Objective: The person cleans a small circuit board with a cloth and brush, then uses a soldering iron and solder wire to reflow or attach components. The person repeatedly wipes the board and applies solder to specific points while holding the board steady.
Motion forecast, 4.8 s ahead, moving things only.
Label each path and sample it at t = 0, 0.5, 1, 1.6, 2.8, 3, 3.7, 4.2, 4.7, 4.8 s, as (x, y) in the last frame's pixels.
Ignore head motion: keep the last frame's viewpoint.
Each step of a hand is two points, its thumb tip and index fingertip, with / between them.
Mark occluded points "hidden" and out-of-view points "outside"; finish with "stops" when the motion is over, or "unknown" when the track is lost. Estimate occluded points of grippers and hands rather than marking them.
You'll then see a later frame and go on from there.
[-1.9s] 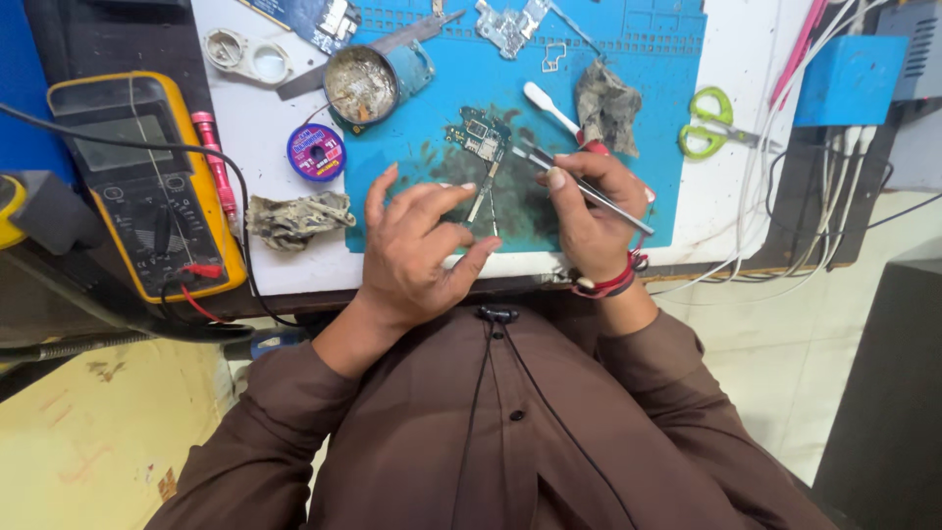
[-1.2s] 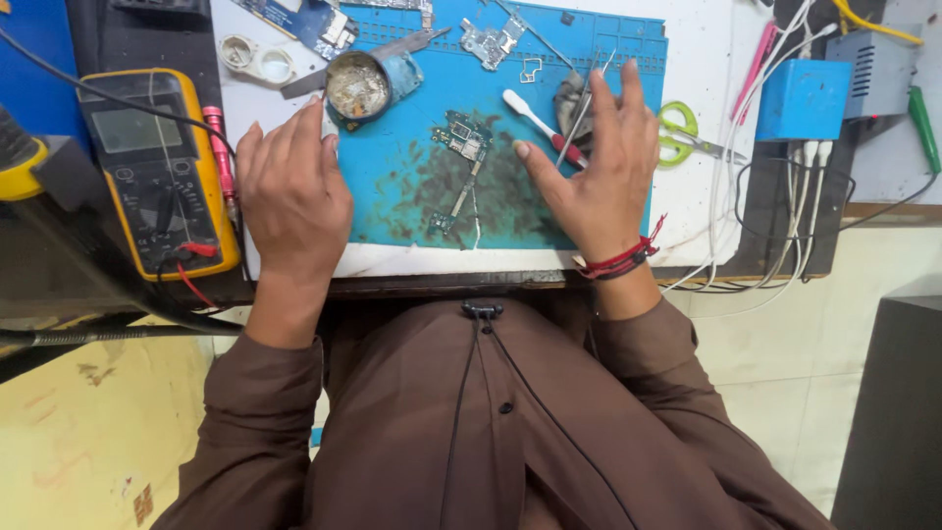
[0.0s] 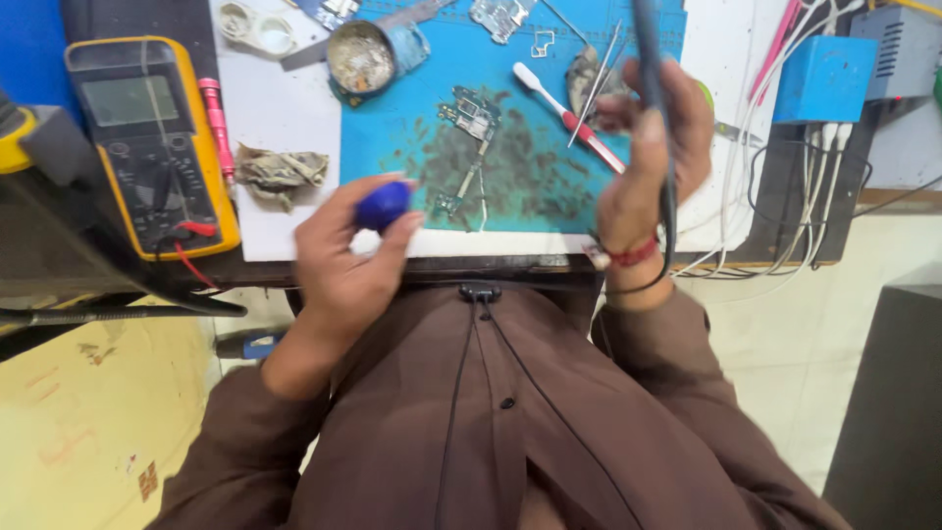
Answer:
blue spool of solder wick: (383, 205) (450, 195) (457, 190) stops
soldering iron: (651, 74) (552, 209) (542, 222) (541, 222) (539, 217) stops
left hand: (410, 219)/(390, 188) (463, 196)/(456, 181) (469, 192)/(455, 187) (475, 194)/(459, 186) stops
right hand: (632, 134)/(647, 100) (536, 198)/(550, 181) (518, 203)/(530, 193) (514, 202)/(529, 193) (516, 200)/(528, 192) stops

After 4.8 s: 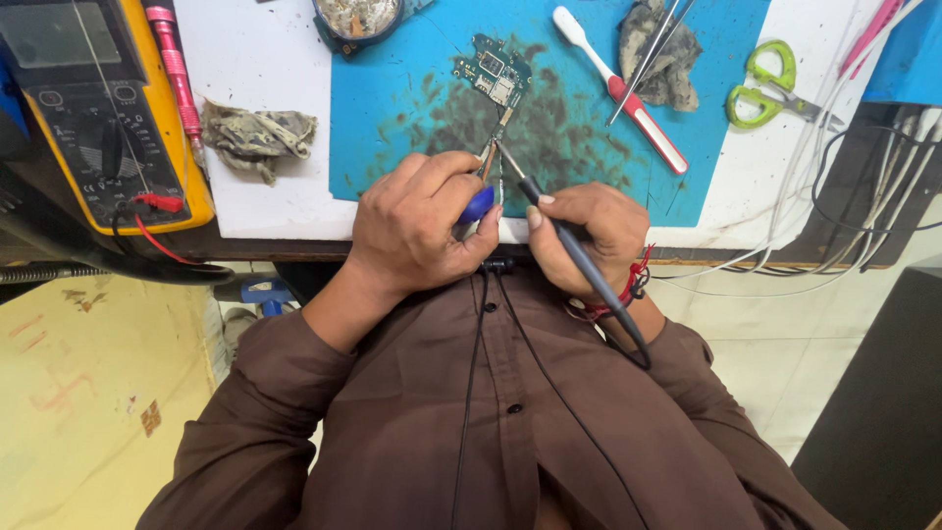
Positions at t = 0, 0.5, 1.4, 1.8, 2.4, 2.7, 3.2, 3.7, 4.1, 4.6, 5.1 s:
metal tweezers: (651, 54) (651, 54) (651, 54) (651, 54) (501, 67) (323, 81) (317, 129) (182, 29) (214, 30) (194, 30) (174, 32)
blue spool of solder wick: (477, 203) (478, 204) (431, 149) stops
soldering iron: (561, 228) (558, 223) (563, 227) (569, 243) (573, 246) (563, 233) stops
left hand: (495, 206)/(479, 189) (493, 208)/(479, 187) (468, 172)/(424, 105) (618, 105)/(583, 84) (610, 36)/(616, 18) (341, 105)/(344, 80) (357, 114)/(339, 88) (292, 2)/(287, 4) (290, 3)/(289, 2) (288, 3)/(285, 16) (274, 3)/(274, 15)

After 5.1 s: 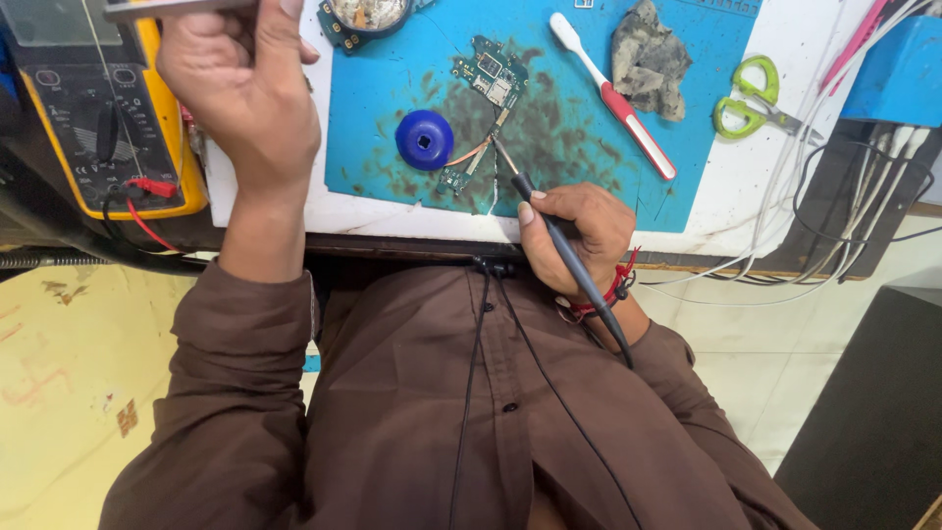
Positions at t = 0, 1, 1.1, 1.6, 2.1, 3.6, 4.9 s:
metal tweezers: (184, 4) (202, 6) (202, 6) hidden hidden (424, 130) (419, 129)
left hand: outside outside/(305, 11) outside/(305, 11) outside/(309, 6) outside (462, 130)/(454, 125) (457, 128)/(449, 126)

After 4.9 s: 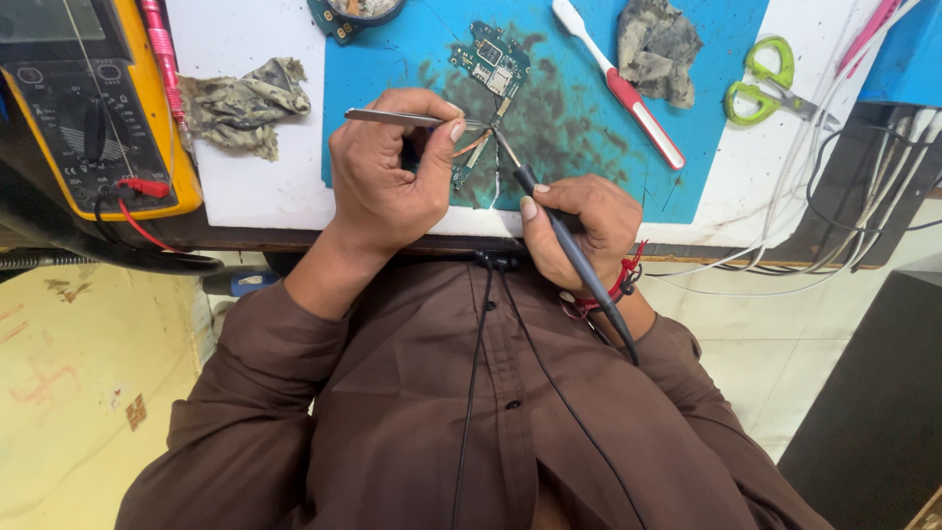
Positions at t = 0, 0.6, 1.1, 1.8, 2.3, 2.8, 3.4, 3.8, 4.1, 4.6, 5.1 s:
metal tweezers: (417, 121) (402, 115) (345, 27) (343, 76) stops
blue spool of solder wick: (425, 132) (425, 132) (425, 132) (425, 130) (448, 159) (458, 160) (457, 161) (447, 148) (440, 133) (448, 147) (450, 157)
left hand: (456, 118)/(448, 117) (445, 110)/(435, 102) (348, 73)/outside (441, 162)/(412, 97) (476, 180)/(442, 138) (488, 184)/(450, 131) (488, 188)/(450, 128) (466, 172)/(446, 118) (457, 161)/(435, 109) (469, 175)/(444, 120) (474, 181)/(448, 135)

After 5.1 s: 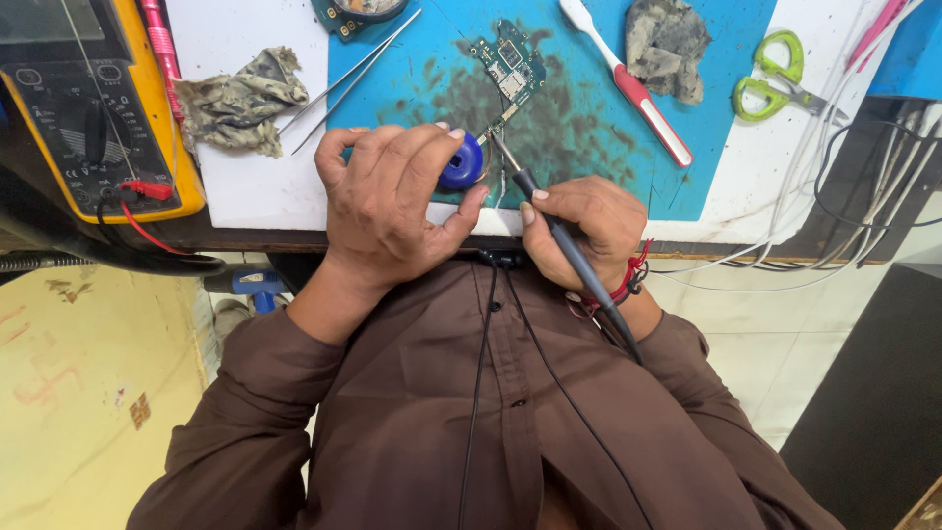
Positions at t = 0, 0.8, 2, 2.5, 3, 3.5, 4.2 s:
blue spool of solder wick: (456, 160) (448, 160) (445, 161) (441, 160) (442, 149) stops
left hand: (480, 183)/(454, 137) (509, 227)/(464, 159) (505, 214)/(458, 156) (446, 205)/(421, 194) (448, 211)/(426, 187) stops

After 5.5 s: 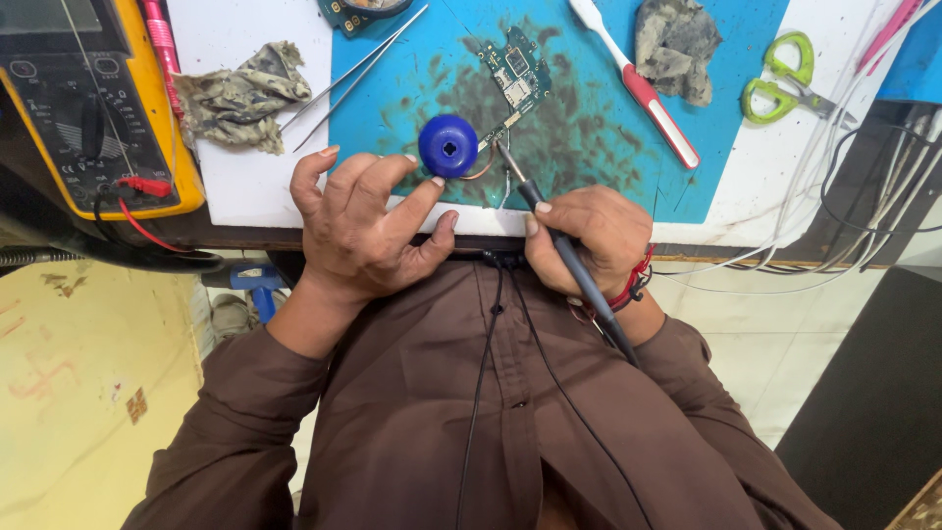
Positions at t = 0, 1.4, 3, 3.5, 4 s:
blue spool of solder wick: (447, 146) (443, 143) (385, 91) stops
left hand: (451, 210)/(433, 184) (447, 207)/(429, 182) (360, 309)/(312, 290) (415, 299)/(395, 289) (451, 240)/(443, 221)

